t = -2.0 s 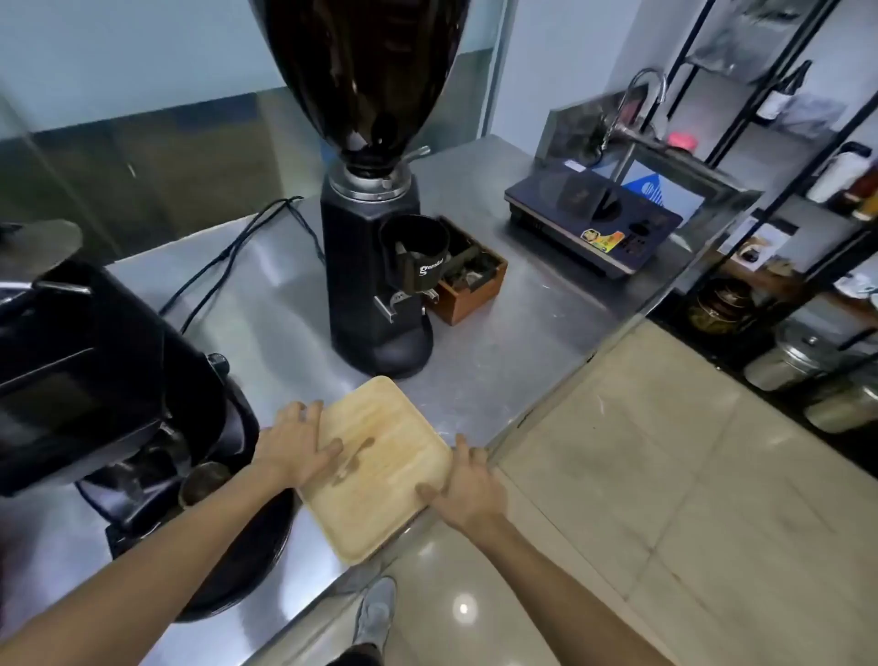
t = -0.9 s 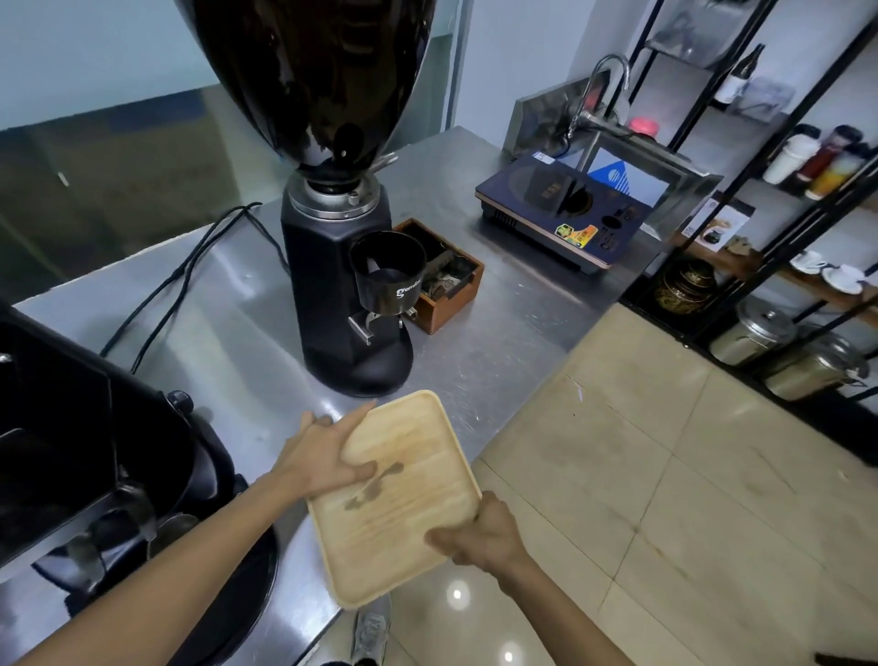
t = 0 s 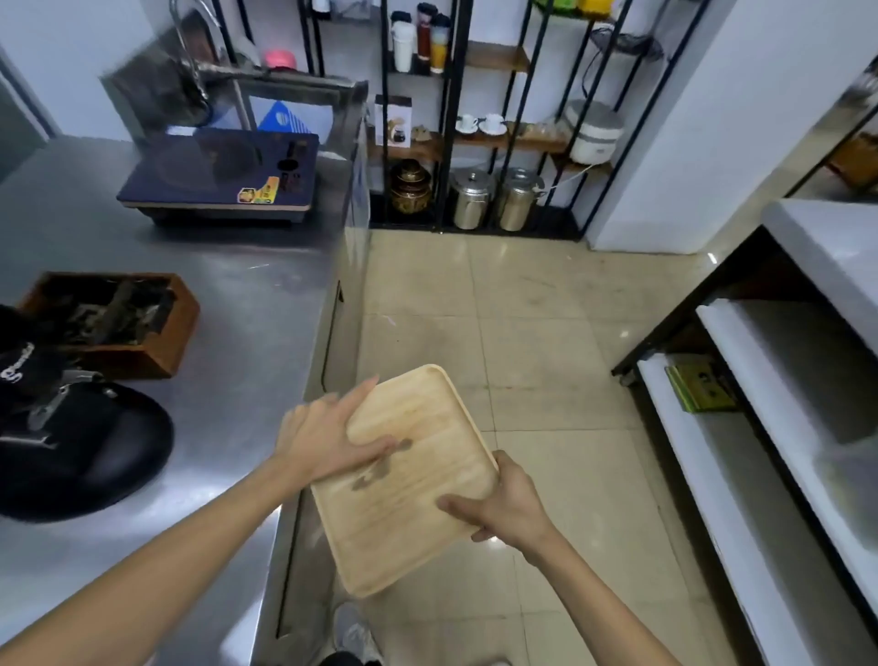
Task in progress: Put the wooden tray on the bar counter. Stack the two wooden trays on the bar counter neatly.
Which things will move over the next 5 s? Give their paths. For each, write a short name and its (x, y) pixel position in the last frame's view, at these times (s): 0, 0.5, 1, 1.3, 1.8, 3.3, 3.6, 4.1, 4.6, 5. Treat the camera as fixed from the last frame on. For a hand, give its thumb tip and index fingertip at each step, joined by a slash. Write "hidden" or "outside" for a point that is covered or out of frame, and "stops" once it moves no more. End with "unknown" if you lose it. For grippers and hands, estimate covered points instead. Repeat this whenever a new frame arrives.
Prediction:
large stained wooden tray: (403, 478) (558, 493) (719, 512) (783, 494) outside outside outside outside stops
left hand: (398, 441)/(378, 371) (568, 454)/(547, 381) (733, 470)/(680, 424) (795, 454)/(751, 411) outside/(875, 370) outside outside outside outside outside
right hand: (441, 509)/(471, 477) (601, 540)/(623, 508) (776, 563)/(791, 543) (836, 541)/(847, 528) outside outside outside outside outside outside

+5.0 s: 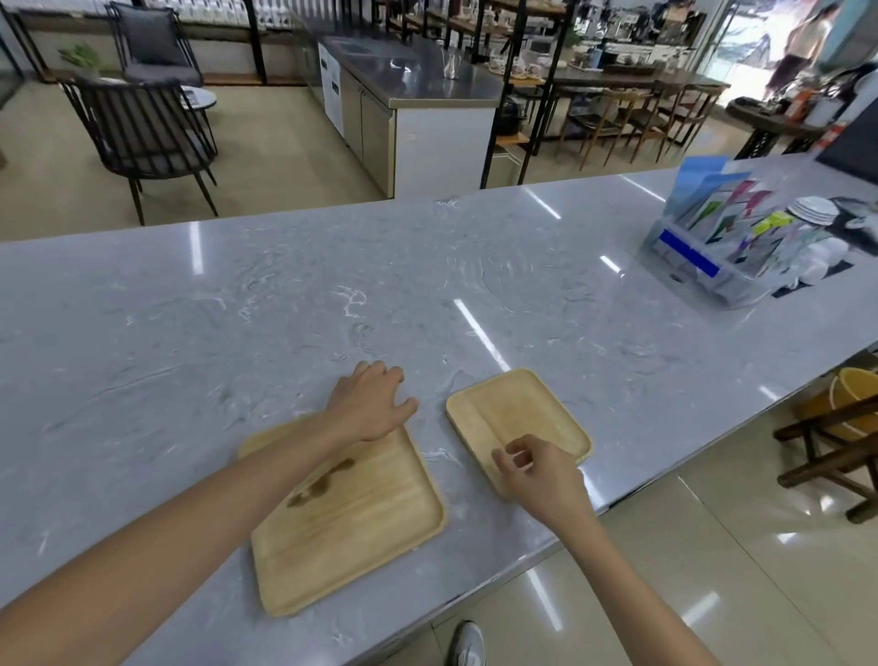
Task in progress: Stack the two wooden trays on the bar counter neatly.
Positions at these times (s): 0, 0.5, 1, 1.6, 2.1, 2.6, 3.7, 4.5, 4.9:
large stained wooden tray: (343, 511) (343, 511) (343, 511) (343, 511) (343, 511) (343, 511) (343, 511) (344, 501) (350, 492)
small wooden tray: (517, 427) (520, 433) (514, 429) (463, 434) (386, 453) (345, 486) (342, 489) (348, 489) (350, 482)
left hand: (416, 397)/(398, 379) (482, 407)/(456, 404) (495, 397)/(455, 399) (444, 389)/(403, 402) (369, 406)/(328, 418) (325, 435)/(285, 433) (308, 452)/(283, 441) (315, 441)/(274, 429) (330, 436)/(288, 438)
right hand: (498, 448)/(509, 452) (558, 429)/(576, 427) (544, 425)/(564, 433) (493, 429)/(519, 442) (418, 446)/(450, 461) (375, 477)/(416, 479) (385, 484)/(422, 472) (385, 484)/(441, 474) (381, 476)/(408, 491)

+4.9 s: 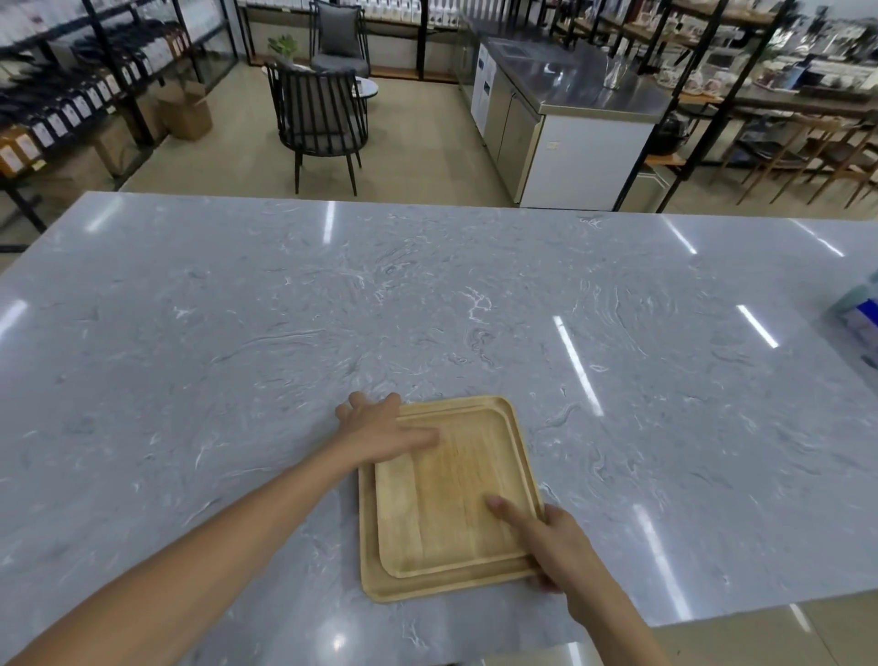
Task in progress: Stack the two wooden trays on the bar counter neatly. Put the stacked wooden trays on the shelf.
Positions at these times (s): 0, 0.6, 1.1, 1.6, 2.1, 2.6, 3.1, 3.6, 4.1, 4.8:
large stained wooden tray: (450, 500) (449, 489) (336, 547) outside outside hidden hidden hidden hidden hidden
small wooden tray: (453, 490) (450, 480) (333, 536) outside outside hidden hidden hidden hidden hidden
left hand: (442, 438)/(400, 426) (447, 418)/(384, 410) (310, 474)/(240, 485) outside outside unknown
right hand: (489, 497)/(508, 520) (486, 502)/(501, 502) (385, 555)/(407, 531) outside/(108, 665) outside unknown

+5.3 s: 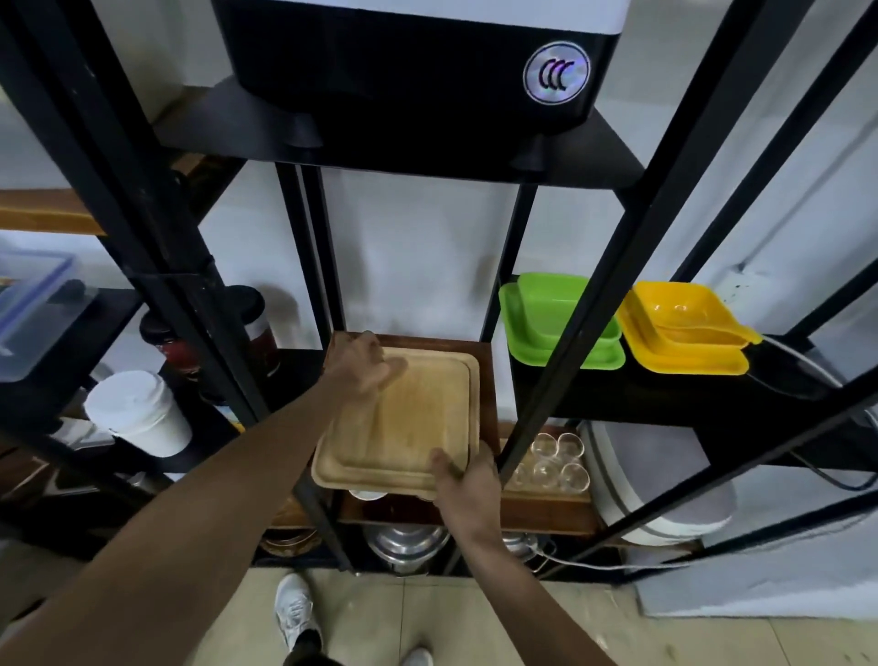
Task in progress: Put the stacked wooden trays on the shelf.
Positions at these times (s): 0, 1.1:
large stained wooden tray: (399, 424) (401, 403)
small wooden tray: (405, 416) (406, 397)
right hand: (434, 447)/(466, 440) (440, 421)/(477, 422)

